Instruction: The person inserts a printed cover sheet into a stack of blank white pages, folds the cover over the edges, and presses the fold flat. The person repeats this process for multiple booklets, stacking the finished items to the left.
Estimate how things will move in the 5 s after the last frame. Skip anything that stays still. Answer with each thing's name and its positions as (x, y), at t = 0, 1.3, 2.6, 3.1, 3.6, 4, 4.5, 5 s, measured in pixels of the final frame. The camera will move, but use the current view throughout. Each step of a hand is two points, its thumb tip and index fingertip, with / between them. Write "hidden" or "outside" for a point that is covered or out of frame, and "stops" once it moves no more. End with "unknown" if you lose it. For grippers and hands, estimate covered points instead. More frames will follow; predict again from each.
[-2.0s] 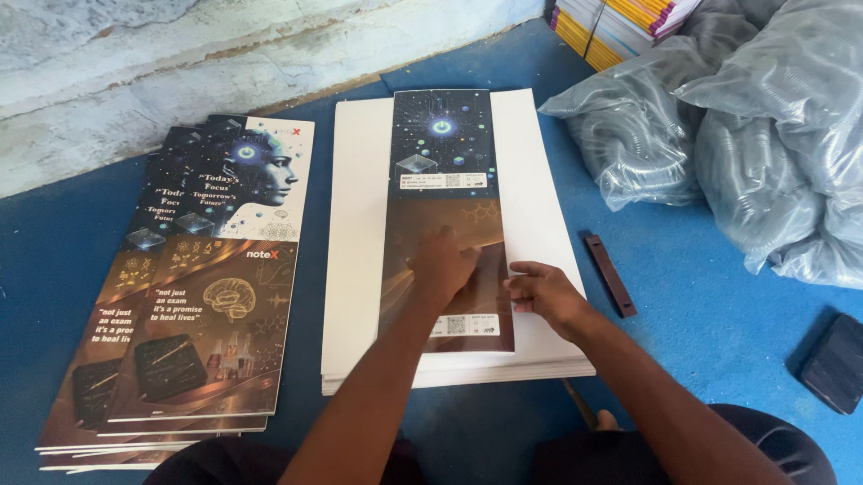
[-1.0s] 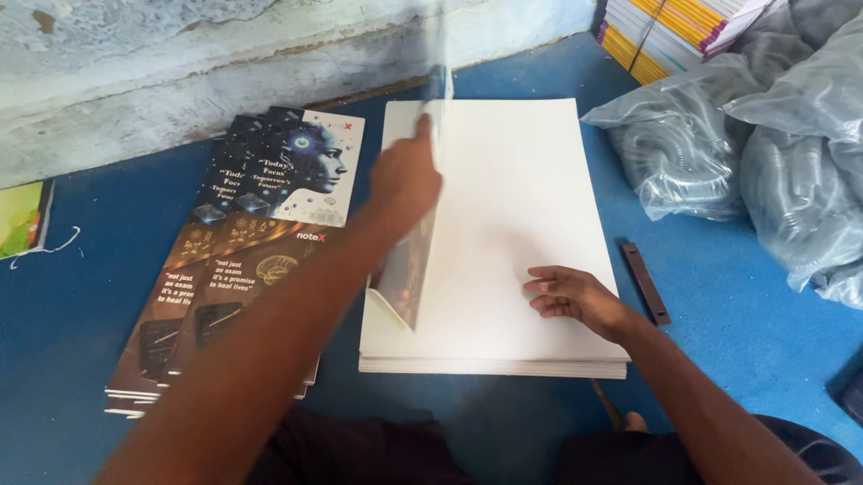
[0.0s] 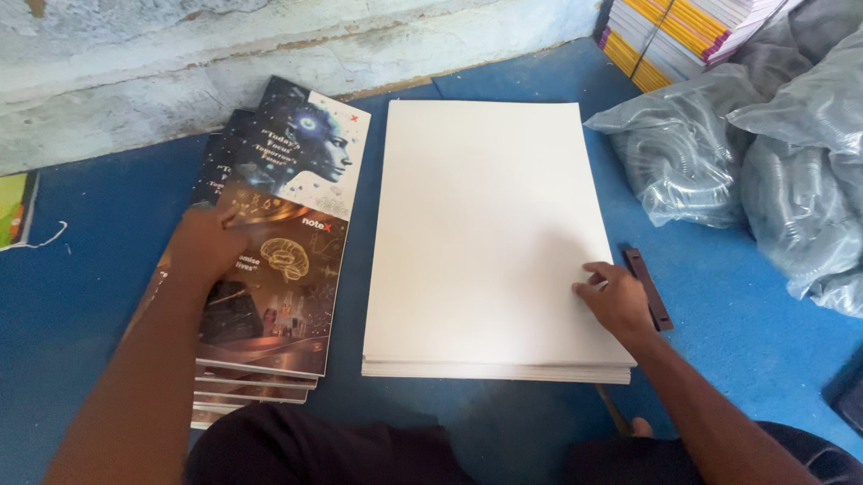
printed notebook cover sheet: (492, 224) (493, 221) (514, 219) (547, 220) (548, 220) (552, 218) (526, 202) (509, 201)
left hand: (251, 237)/(230, 215) (416, 277)/(391, 248) (404, 253)/(403, 249) (436, 255)/(427, 251) (449, 256)/(439, 249) (450, 259)/(439, 253) (458, 242)/(454, 245) (474, 222)/(463, 237)
right hand: (576, 289)/(588, 268) (576, 280)/(615, 259) (636, 250)/(637, 241) (667, 239)/(666, 220) (642, 208)/(626, 199) (561, 236)/(556, 207) (494, 255)/(492, 224) (477, 254)/(479, 226)

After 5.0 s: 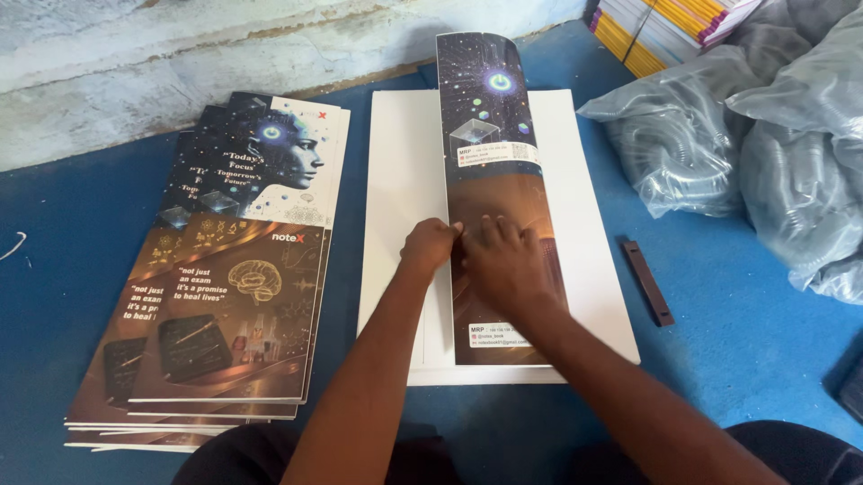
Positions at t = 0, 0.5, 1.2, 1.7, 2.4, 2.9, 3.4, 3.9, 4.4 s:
printed notebook cover sheet: (499, 202) (495, 211) (485, 215) stops
left hand: (462, 226)/(451, 240) (456, 231)/(439, 239) (441, 240)/(419, 239) (430, 239)/(417, 238) (424, 237)/(420, 236) (456, 252)/(449, 227) (467, 262)/(456, 219) (461, 265)/(465, 211) (462, 268)/(466, 211)
right hand: (466, 263)/(468, 231) (497, 212)/(517, 166) (482, 224)/(504, 179) (479, 226)/(500, 180) (476, 229)/(497, 185) (475, 227)/(496, 184) (474, 228)/(495, 188) (548, 212)/(555, 190) (628, 266)/(643, 246)

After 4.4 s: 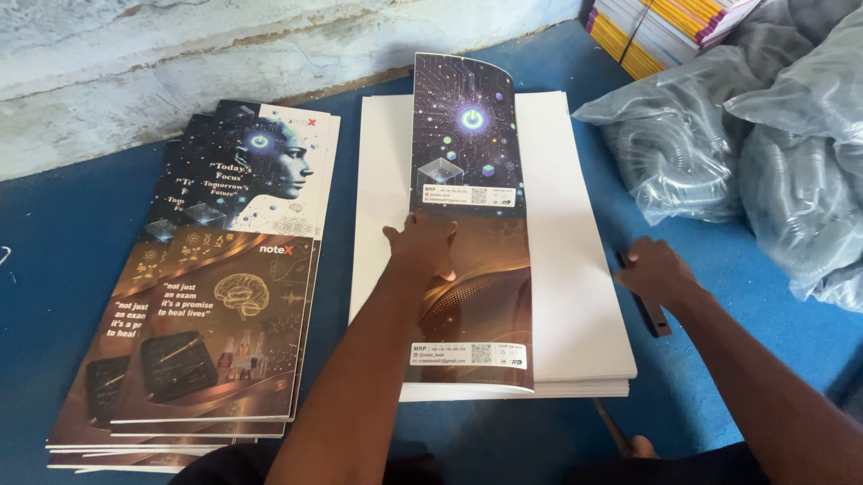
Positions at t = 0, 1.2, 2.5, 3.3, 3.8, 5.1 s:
dark brown creasing bar: (645, 292) (517, 253) (515, 137) (512, 117) (512, 169) (525, 289)
left hand: (449, 282)/(454, 222) (445, 272)/(450, 218) (463, 280)/(452, 216) (461, 277)/(450, 216) (464, 277)/(453, 212) (461, 269)/(447, 208)
right hand: (621, 277)/(636, 256) (527, 262)/(500, 251) (518, 152)/(502, 143) (524, 128)/(506, 119) (519, 181)/(503, 165) (547, 291)/(519, 283)

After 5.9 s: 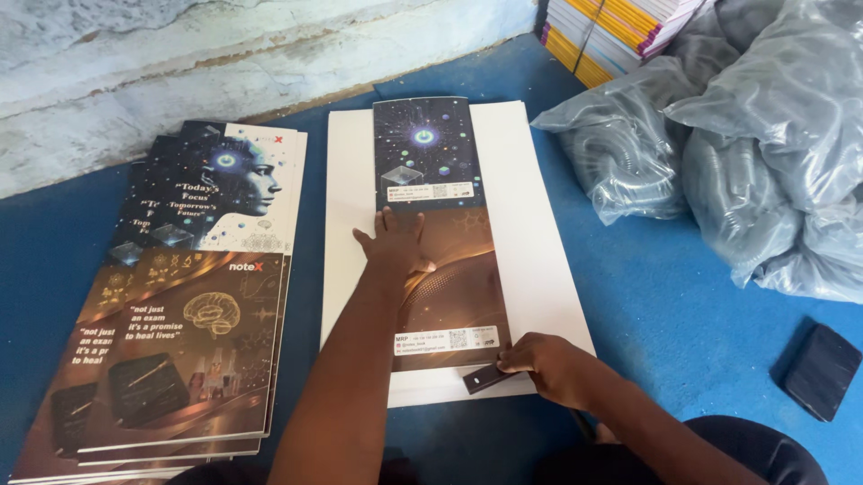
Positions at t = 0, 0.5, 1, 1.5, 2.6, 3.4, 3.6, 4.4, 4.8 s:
printed notebook cover sheet: (436, 222) (440, 226) (441, 232) (436, 238) (367, 229) (205, 249) (204, 247) (195, 257) (200, 256)
dark brown creasing bar: (504, 370) (600, 277) (605, 286) stops
left hand: (435, 272)/(421, 214) (434, 280)/(421, 220) (431, 279)/(427, 251) (479, 279)/(456, 257) (374, 230)/(366, 164) (147, 277)/(137, 225) (152, 281)/(159, 249) (226, 287)/(205, 262) (323, 272)/(298, 254)
right hand: (531, 372)/(500, 364) (609, 291)/(600, 266) (593, 286)/(592, 262) (510, 311)/(510, 293) (530, 303)/(535, 278) (543, 296)/(577, 278) (538, 296)/(570, 287) (542, 292)/(585, 273) (566, 273)/(578, 261)

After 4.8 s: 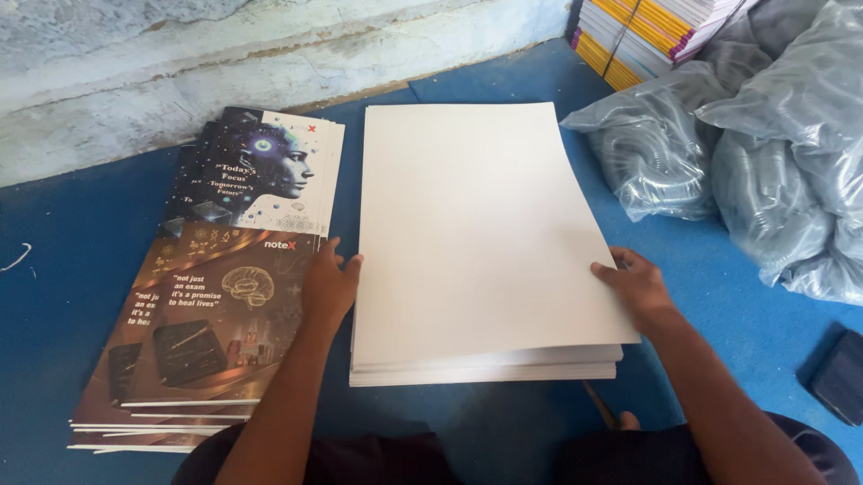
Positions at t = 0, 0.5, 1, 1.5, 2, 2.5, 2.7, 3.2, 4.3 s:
printed notebook cover sheet: (479, 224) (488, 224) (523, 227) (516, 224) (516, 204) (489, 206) (488, 206) (482, 209) (475, 222)
left hand: (359, 258)/(335, 241) (386, 273)/(368, 241) (429, 275)/(405, 245) (424, 269)/(419, 267) (453, 236)/(448, 244) (454, 221)/(439, 233) (451, 220)/(436, 228) (440, 228)/(419, 231) (419, 238)/(411, 236)
right hand: (593, 266)/(605, 256) (610, 261)/(614, 249) (645, 236)/(635, 227) (549, 246)/(565, 220) (474, 288)/(483, 248) (455, 282)/(456, 240) (497, 214)/(497, 192) (483, 210)/(504, 171) (467, 222)/(489, 179)

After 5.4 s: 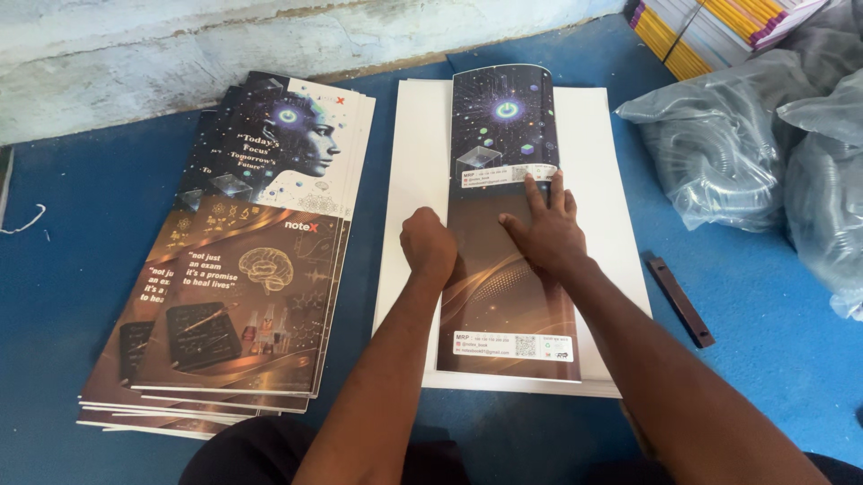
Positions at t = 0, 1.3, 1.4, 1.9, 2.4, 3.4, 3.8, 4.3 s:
dark brown creasing bar: (680, 302) (680, 302) (680, 302) (685, 296) (685, 284) (554, 237) (560, 187) (556, 132)
left hand: (448, 233)/(439, 232) (496, 267)/(470, 190) (494, 268)/(476, 189) (488, 267)/(473, 190) (489, 267)/(472, 189) (489, 268)/(475, 186) (490, 268)/(479, 190) (495, 268)/(482, 188)
right hand: (501, 219)/(530, 174) (502, 229)/(530, 192) (530, 210)/(543, 193) (644, 265)/(656, 243) (671, 287)/(681, 264) (573, 250)/(538, 234) (572, 200)/(542, 185) (563, 144)/(543, 128)

